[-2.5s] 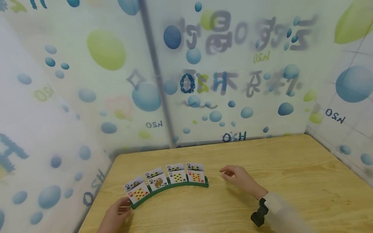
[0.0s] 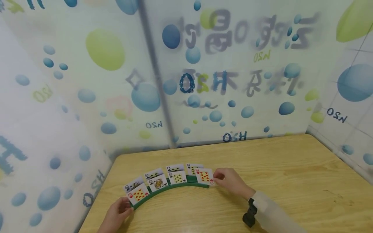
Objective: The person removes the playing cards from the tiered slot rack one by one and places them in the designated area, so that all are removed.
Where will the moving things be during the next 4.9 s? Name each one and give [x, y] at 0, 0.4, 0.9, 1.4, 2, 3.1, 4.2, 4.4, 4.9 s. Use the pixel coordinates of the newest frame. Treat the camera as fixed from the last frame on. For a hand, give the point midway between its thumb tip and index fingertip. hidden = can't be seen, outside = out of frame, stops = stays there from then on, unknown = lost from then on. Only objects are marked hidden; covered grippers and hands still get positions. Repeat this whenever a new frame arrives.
ten of hearts playing card: [205, 177] [213, 175] [229, 170] [234, 162] [236, 162] [238, 164] stops
right hand: [210, 180] [218, 177] [234, 172] [239, 164] [242, 163] [243, 164] [225, 163] [213, 166] [200, 175]

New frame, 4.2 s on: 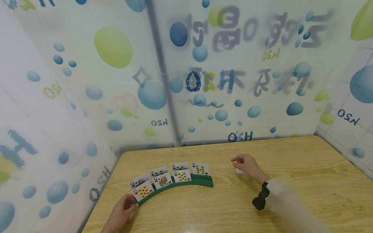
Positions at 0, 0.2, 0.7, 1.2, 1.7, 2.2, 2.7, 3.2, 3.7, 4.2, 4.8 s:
ten of spades playing card: [200, 169] [200, 169] [200, 169] [200, 169] [200, 168] [202, 167] [209, 164] [229, 158] [250, 154] [262, 159] [263, 163]
right hand: [230, 163] [218, 166] [204, 174] [205, 176] [205, 175] [208, 173] [215, 168] [235, 162] [257, 160] [269, 164] [270, 168]

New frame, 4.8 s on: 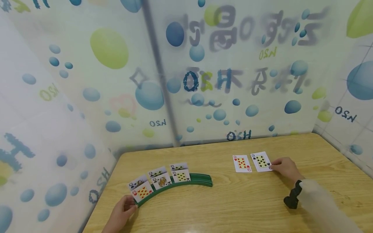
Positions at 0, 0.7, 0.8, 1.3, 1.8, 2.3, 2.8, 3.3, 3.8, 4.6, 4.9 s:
right hand: [269, 167] [268, 167] [269, 166] [256, 161] [226, 161] [200, 169] [189, 173] [187, 176] [186, 177] [187, 176] [191, 174]

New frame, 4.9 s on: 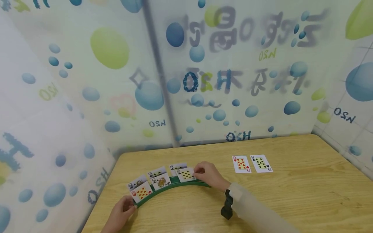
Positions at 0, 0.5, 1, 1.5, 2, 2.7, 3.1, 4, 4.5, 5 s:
ten of clubs playing card: [186, 175] [200, 167] [227, 155] [257, 151] [273, 153] [279, 160] [280, 162] stops
right hand: [190, 174] [204, 167] [231, 156] [261, 153] [278, 152] [284, 157] [286, 162] [286, 162] [274, 155] [239, 153]

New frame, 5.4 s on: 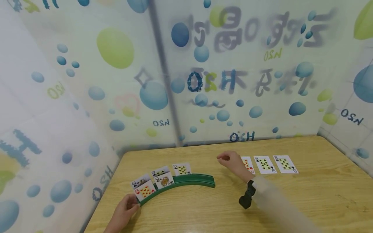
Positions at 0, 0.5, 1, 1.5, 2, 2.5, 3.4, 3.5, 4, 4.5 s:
ten of clubs playing card: [182, 170] [182, 170] [182, 170] [183, 168] [186, 165] [195, 162] [230, 153] [236, 152] [260, 150] [280, 150]
right hand: [215, 159] [191, 170] [188, 174] [188, 173] [191, 169] [200, 167] [235, 159] [241, 158] [265, 157] [286, 158]

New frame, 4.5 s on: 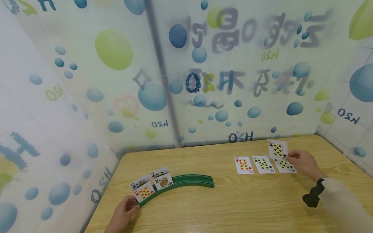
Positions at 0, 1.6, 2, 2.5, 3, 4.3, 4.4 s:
ten of clubs playing card: [278, 150] [304, 162] stops
right hand: [284, 158] [315, 166] [315, 167] [317, 165] [288, 158] [194, 170] [190, 172]

